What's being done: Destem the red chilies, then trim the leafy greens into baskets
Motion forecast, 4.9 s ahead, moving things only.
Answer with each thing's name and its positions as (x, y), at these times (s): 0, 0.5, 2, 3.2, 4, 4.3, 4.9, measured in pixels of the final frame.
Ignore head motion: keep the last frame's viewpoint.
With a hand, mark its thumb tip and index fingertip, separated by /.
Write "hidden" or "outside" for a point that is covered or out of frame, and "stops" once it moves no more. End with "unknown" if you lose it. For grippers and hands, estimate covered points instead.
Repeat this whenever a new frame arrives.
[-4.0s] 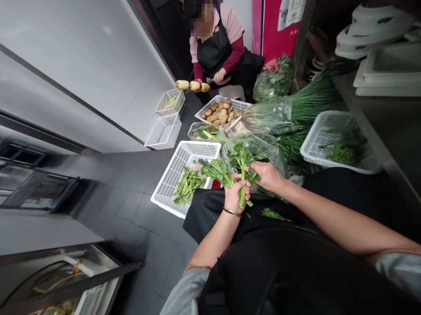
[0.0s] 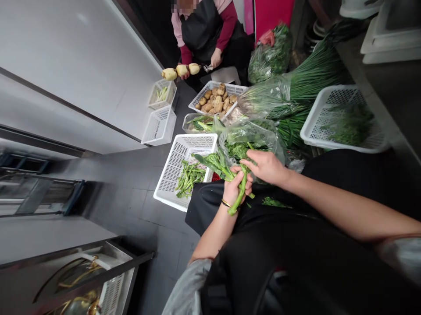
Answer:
bunch of leafy green stalks: (230, 172) (161, 167) (226, 168) (236, 168) (236, 167) (227, 174) (222, 171)
left hand: (244, 173)/(241, 172) (174, 170)/(172, 170) (241, 174)/(238, 172) (248, 176)/(247, 175) (255, 179)/(245, 175) (244, 176)/(234, 173) (230, 170)/(224, 170)
right hand: (241, 165)/(249, 169) (305, 131)/(326, 118) (244, 171)/(251, 175) (249, 161)/(256, 162) (246, 163)/(254, 166) (265, 178)/(270, 179) (259, 156)/(257, 159)

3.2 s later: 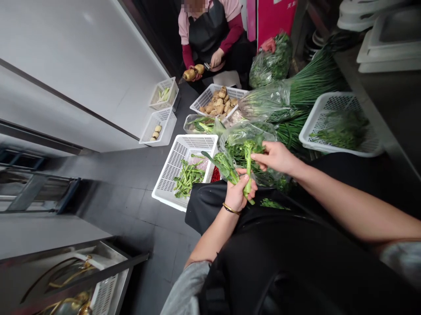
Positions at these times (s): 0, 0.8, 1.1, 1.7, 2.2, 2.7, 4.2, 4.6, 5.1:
bunch of leafy green stalks: (237, 166) (237, 166) (227, 172) (223, 169) (209, 160) (237, 157) (247, 166) (244, 168) (245, 171)
left hand: (248, 174)/(248, 173) (255, 177)/(246, 174) (244, 174)/(235, 172) (231, 168)/(225, 168) (223, 167)/(223, 169) (239, 164)/(245, 169) (254, 172)/(255, 177) (237, 168)/(246, 184) (239, 166)/(247, 177)
right hand: (250, 160)/(257, 161) (246, 161)/(254, 165) (264, 178)/(269, 178) (259, 156)/(257, 158) (255, 157)/(253, 154) (248, 178)/(252, 180) (250, 166)/(259, 172) (255, 167)/(263, 173) (246, 176)/(249, 181)

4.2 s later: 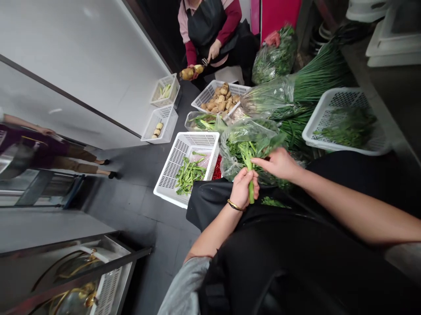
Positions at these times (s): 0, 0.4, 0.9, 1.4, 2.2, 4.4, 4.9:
bunch of leafy green stalks: (248, 164) (245, 165) (246, 169) (240, 168) (242, 170) (175, 162) (187, 173)
left hand: (254, 170)/(256, 175) (238, 166)/(246, 182) (239, 163)/(248, 175) (238, 165)/(245, 179) (238, 165)/(246, 175) (179, 158)/(178, 162) (228, 159)/(229, 162)
right hand: (250, 163)/(260, 170) (255, 165)/(264, 171) (246, 174)/(249, 178) (265, 171)/(270, 167) (248, 179)/(256, 182) (318, 117)/(341, 117) (256, 157)/(258, 156)

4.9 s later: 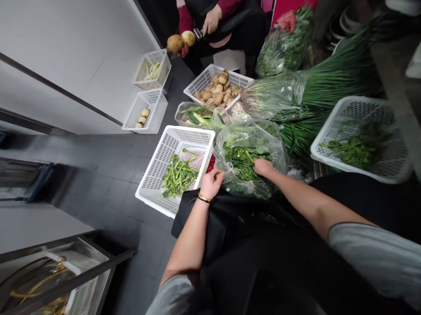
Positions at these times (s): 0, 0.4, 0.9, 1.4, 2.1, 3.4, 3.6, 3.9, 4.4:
bunch of leafy green stalks: hidden (237, 156) (245, 167) (248, 190) (235, 185) (237, 181) (228, 179) (247, 194) (252, 196)
left hand: (227, 174)/(227, 176) (229, 171)/(229, 175) (233, 169)/(237, 179) (254, 211)/(255, 198) (235, 192)/(230, 190) (240, 193)/(233, 193) (233, 191)/(228, 192) (256, 211)/(247, 205) (259, 213)/(248, 204)
right hand: (254, 167)/(256, 164) (247, 156)/(242, 149) (255, 172)/(247, 167) (274, 184)/(271, 172) (251, 196)/(250, 193) (240, 202)/(245, 202) (259, 218)/(266, 212) (259, 181)/(261, 188) (268, 180)/(268, 185)

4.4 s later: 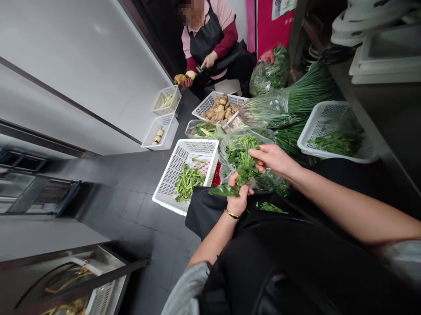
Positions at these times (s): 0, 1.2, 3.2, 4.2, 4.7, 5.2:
bunch of leafy green stalks: (241, 170) (237, 171) (203, 163) (239, 169) (246, 168) (244, 170)
left hand: (247, 181)/(241, 179) (237, 171)/(236, 179) (205, 167)/(208, 168) (235, 169)/(240, 180) (244, 171)/(252, 185) (244, 173)/(251, 189)
right hand: (247, 154)/(253, 162) (244, 185)/(246, 185) (263, 158)/(264, 153) (243, 177)/(248, 183) (247, 175)/(253, 177) (248, 175)/(254, 178)

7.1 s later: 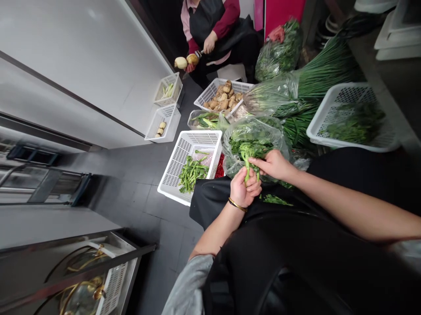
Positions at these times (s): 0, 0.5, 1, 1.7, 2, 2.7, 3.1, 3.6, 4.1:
bunch of leafy green stalks: (248, 159) (249, 161) (249, 162) (252, 166) (219, 158) (193, 172) stops
bunch of leafy green stalks: hidden hidden hidden hidden hidden hidden hidden (248, 148) (265, 155)
clear plastic bag of leafy greens: (257, 147) (257, 147) (257, 147) (257, 147) (257, 147) (257, 147) (248, 145) (244, 143) (252, 149)
left hand: (246, 166)/(249, 175) (249, 168)/(255, 170) (251, 166)/(250, 171) (259, 170)/(253, 166) (227, 161)/(225, 161) (233, 159)/(233, 157) (234, 157)/(236, 156) (235, 159)/(237, 159) (243, 167)/(238, 147)
right hand: (248, 161)/(256, 170) (265, 166)/(263, 163) (254, 164)/(263, 168) (248, 159)/(255, 162) (278, 155)/(281, 154) (243, 149)/(241, 144) (242, 127)/(247, 128) (241, 151)/(242, 141) (266, 148)/(257, 147)

